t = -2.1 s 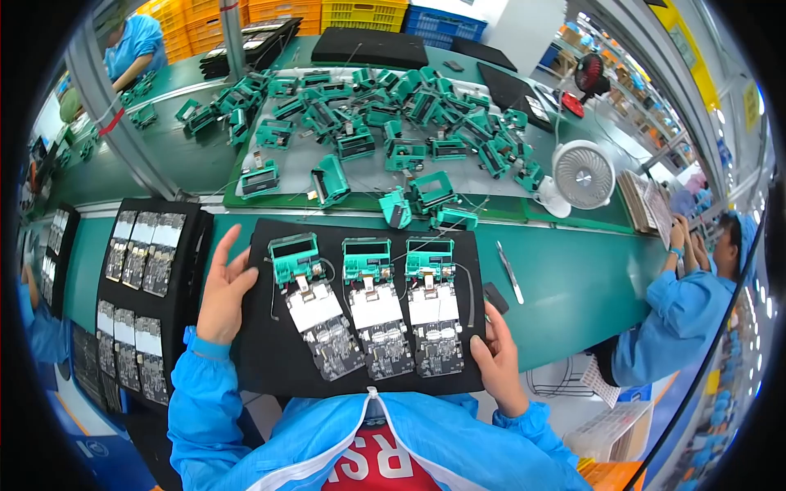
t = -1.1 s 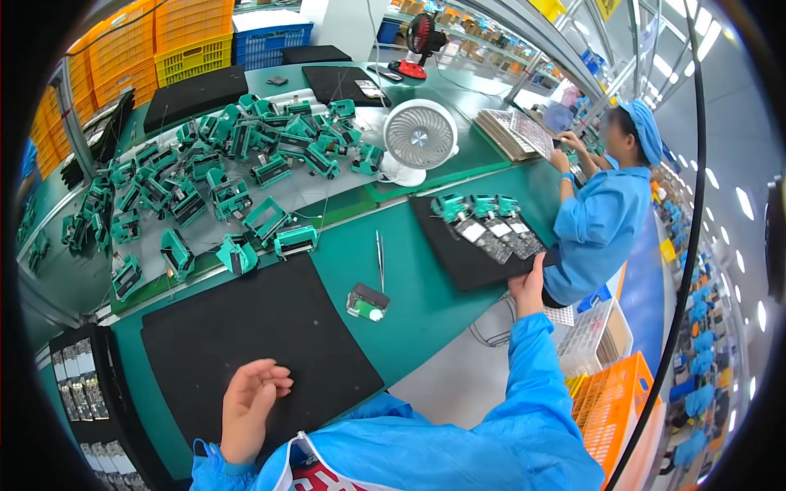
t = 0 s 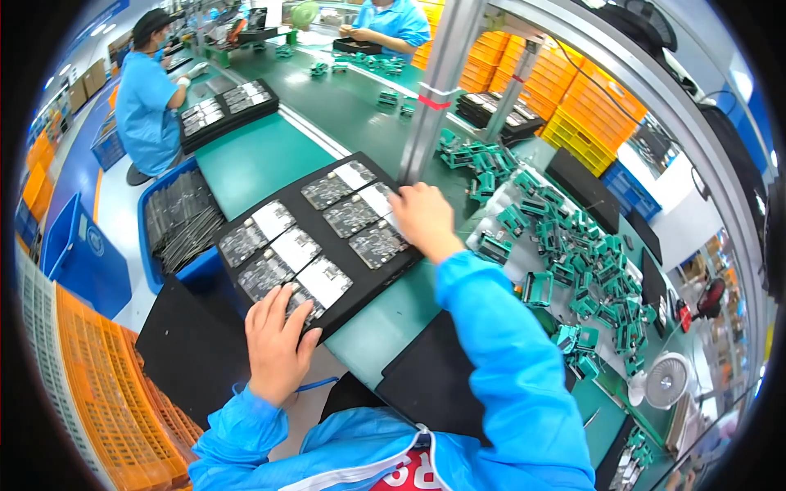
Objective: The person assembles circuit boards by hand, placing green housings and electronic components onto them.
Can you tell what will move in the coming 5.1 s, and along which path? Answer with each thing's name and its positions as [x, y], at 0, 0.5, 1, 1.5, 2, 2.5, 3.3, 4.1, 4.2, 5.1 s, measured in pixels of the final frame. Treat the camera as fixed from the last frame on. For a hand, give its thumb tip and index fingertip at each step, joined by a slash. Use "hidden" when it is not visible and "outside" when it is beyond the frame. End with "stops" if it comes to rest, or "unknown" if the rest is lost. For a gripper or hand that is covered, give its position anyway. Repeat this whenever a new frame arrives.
circuit board with white label: [313, 292] [327, 317] [441, 350] [460, 370] stops
circuit board with white label: [357, 210] [428, 262] [490, 392] stops
circuit board with white label: [384, 238] [458, 303] [527, 403] stops
metal tweezers: [591, 417] [591, 417] [591, 417] [592, 412] [532, 397] [528, 393] [504, 386] [471, 363] [471, 364] [578, 404]
left hand: [311, 333]/[305, 306] [317, 350]/[311, 312] [428, 381]/[439, 355] [451, 405]/[469, 378] [478, 438]/[509, 413] [483, 439]/[511, 415] [467, 433]/[486, 401] [443, 419]/[459, 387] [445, 417]/[458, 386] [500, 308]/[501, 269]
right hand: [394, 200]/[405, 196] [459, 246]/[466, 239] [544, 390]/[553, 377] [587, 415]/[590, 420] [526, 405]/[533, 400] [524, 405]/[531, 394] [498, 396]/[505, 382] [469, 375]/[476, 366] [467, 374]/[473, 362] [578, 411]/[586, 404]

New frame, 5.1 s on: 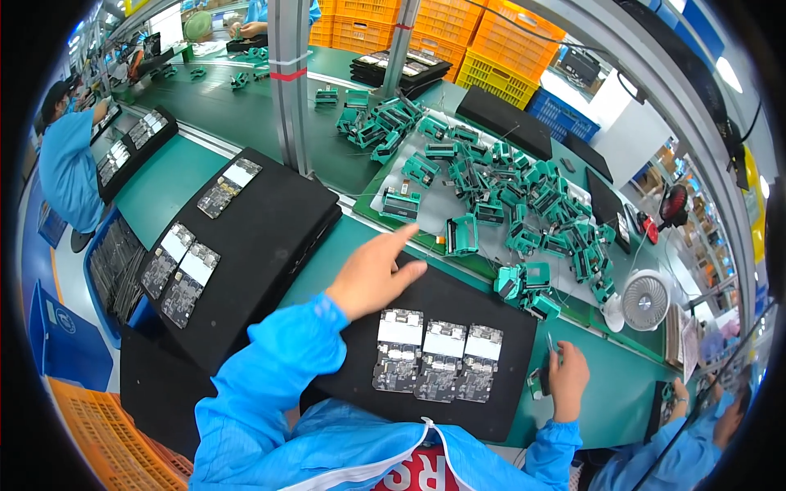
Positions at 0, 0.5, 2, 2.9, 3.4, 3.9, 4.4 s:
green plastic housing: [399, 205] [393, 210] [384, 276] stops
green plastic housing: [462, 236] [464, 236] [429, 284] stops
green plastic housing: [508, 282] hidden [509, 268] [513, 268] [483, 298] [505, 301] [529, 304]
left hand: [421, 270]/[414, 227] [388, 200]/[357, 180] [492, 337]/[479, 326] [501, 340]/[496, 333] [474, 290]/[474, 267] [484, 296]/[482, 267] [516, 319]/[534, 274]
right hand: [554, 355]/[560, 345] [474, 259]/[471, 242] [528, 265]/[527, 246] [531, 267]/[528, 247] [496, 342]/[500, 306] [540, 347]/[553, 335] [534, 357]/[539, 319]

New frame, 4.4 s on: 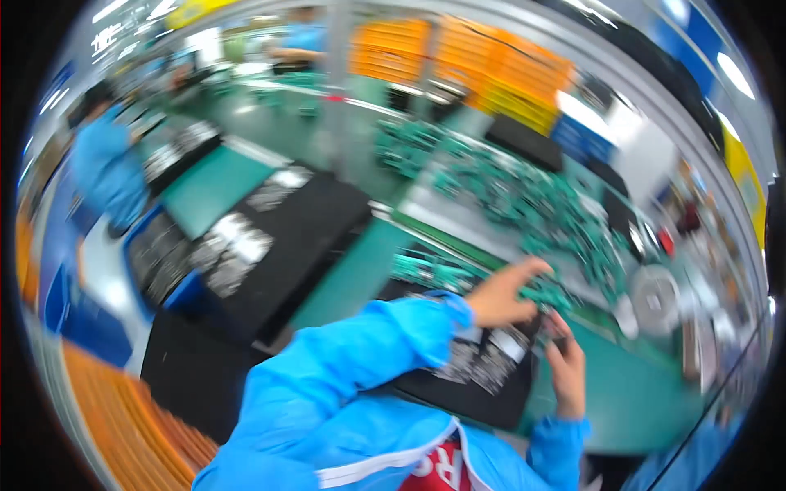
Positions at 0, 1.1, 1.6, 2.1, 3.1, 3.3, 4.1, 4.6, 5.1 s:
green plastic housing: [452, 279] [452, 279] [452, 279] [452, 279] [452, 279] [452, 279] [452, 279] [466, 279] [487, 282]
green plastic housing: [540, 292] [523, 314] [519, 314] [520, 314] [524, 316] [522, 317] [531, 314] [517, 304] [517, 304]
small flat black tool: hidden [474, 400] [476, 398] [477, 398] [523, 374] [516, 344] [521, 339] [526, 336] [476, 358]
left hand: [530, 310]/[546, 269] [512, 333]/[529, 298] [507, 334]/[526, 299] [510, 335]/[526, 297] [507, 334]/[533, 293] [503, 334]/[531, 298] [509, 329]/[545, 293] [466, 292]/[461, 265] [479, 300]/[489, 265]
right hand: [547, 345]/[553, 315] [468, 410]/[474, 393] [467, 406]/[475, 389] [468, 403]/[475, 390] [512, 374]/[514, 364] [519, 355]/[521, 338] [526, 347]/[528, 337] [527, 334]/[526, 327] [467, 364]/[470, 348]

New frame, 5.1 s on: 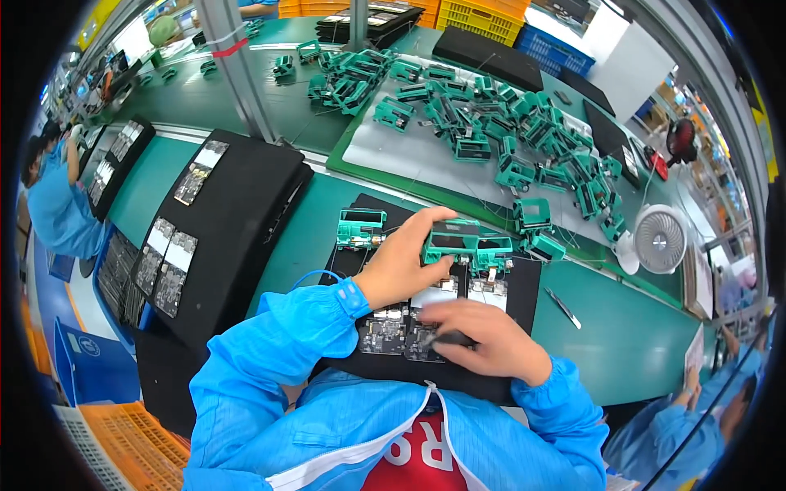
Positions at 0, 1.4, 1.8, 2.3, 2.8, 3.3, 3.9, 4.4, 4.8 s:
green plastic housing: [361, 228] [361, 228] [361, 228] [361, 228] [361, 228] [361, 228] [383, 223] [387, 241] [389, 255]
green plastic housing: [451, 243] [456, 251] [465, 256] [469, 252] [477, 241] [445, 251] stops
small flat black tool: [452, 338] [447, 333] [462, 284] [474, 278] hidden hidden [428, 336] [404, 353] [403, 354]
left hand: [447, 260]/[452, 214] [440, 279]/[460, 229] [450, 275]/[471, 226] [455, 268]/[478, 220] [464, 257]/[486, 214] [443, 227]/[448, 189] [393, 234]/[382, 192] [386, 267]/[385, 219] [390, 286]/[388, 234]
right hand: [443, 345]/[442, 326] [440, 340]/[442, 324] [469, 296]/[467, 281] [468, 282]/[477, 273] [460, 277]/[472, 267] [463, 277]/[469, 260] [421, 337]/[404, 318] [408, 360]/[401, 348] [405, 362]/[399, 345]

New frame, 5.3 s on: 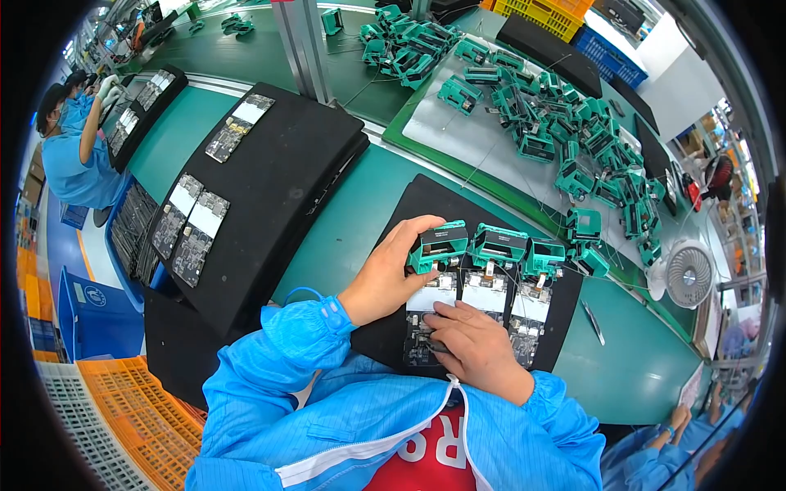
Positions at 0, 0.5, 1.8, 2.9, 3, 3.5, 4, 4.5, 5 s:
black foam mat: [467, 288] [467, 288] [467, 288] [456, 296] [469, 300] [570, 349] [641, 378] [652, 375] [651, 374]
circuit board with white label: [430, 314] [430, 314] [430, 314] [436, 322] [434, 319] [548, 361] [631, 385] [637, 383] [645, 380]
circuit board with white label: [484, 304] [484, 304] hidden [484, 322] [486, 321] [595, 366] [643, 394] [648, 389] [654, 383]
circuit board with white label: [528, 323] [528, 323] hidden [527, 327] [541, 333] [622, 365] [649, 401] [654, 396] [659, 389]
green plastic housing: [438, 245] [445, 254] [460, 244] [444, 247] [435, 240] [567, 290] [648, 351] [663, 341] [663, 344]
green plastic housing: [499, 245] [499, 245] hidden [498, 250] [494, 244] [609, 292] [658, 357] [664, 353] [671, 348]
green plastic housing: [545, 257] [545, 257] hidden [542, 263] [547, 250] [642, 308] [665, 372] [670, 366] [676, 359]
small flat black tool: [438, 346] [447, 341] hidden hidden hidden hidden [571, 362] stops
left hand: [433, 272]/[442, 221] [430, 269]/[456, 231] [451, 250]/[467, 189] [417, 224]/[411, 181] [401, 228]/[395, 186] [518, 312]/[524, 264] [475, 325]/[493, 304] [318, 330]/[323, 315] [236, 330]/[210, 305]
right hand: [438, 353]/[435, 333] [445, 349]/[437, 325] [483, 273]/[477, 259] [569, 355]/[574, 334] [602, 363]/[592, 327] [590, 406]/[592, 381] [638, 432]/[641, 412] [662, 352]/[672, 346] [355, 134]/[357, 110]

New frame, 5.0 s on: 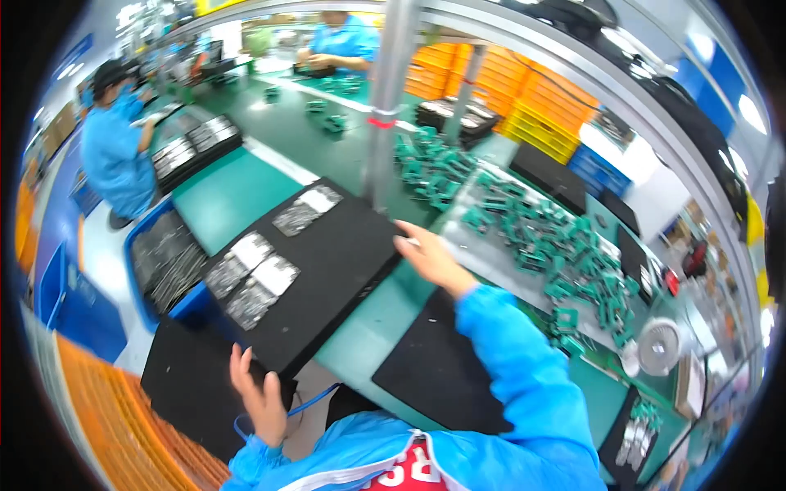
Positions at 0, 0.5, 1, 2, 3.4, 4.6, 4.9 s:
black foam mat: [301, 270] [335, 300] [480, 375] stops
circuit board with white label: [307, 210] [370, 242] [541, 370] [527, 397] [527, 388] stops
circuit board with white label: [237, 264] [266, 260] [476, 326] [463, 364] stops
circuit board with white label: [262, 291] [272, 307] [453, 356] [492, 387] stops
metal tweezers: [573, 395] [573, 395] [573, 395] [573, 395] [517, 400] [495, 385] [493, 384]
left hand: [270, 379]/[248, 352] [225, 378]/[219, 350] [379, 367]/[399, 348] [454, 395]/[467, 367] [481, 442]/[508, 420] [461, 428]/[484, 399] [463, 428]/[484, 399]
right hand: [397, 242]/[398, 222] [435, 332]/[439, 319] [519, 453]/[532, 437] [489, 436]/[496, 416] [516, 405]/[521, 403] [495, 390]/[501, 387] [492, 390]/[497, 382]

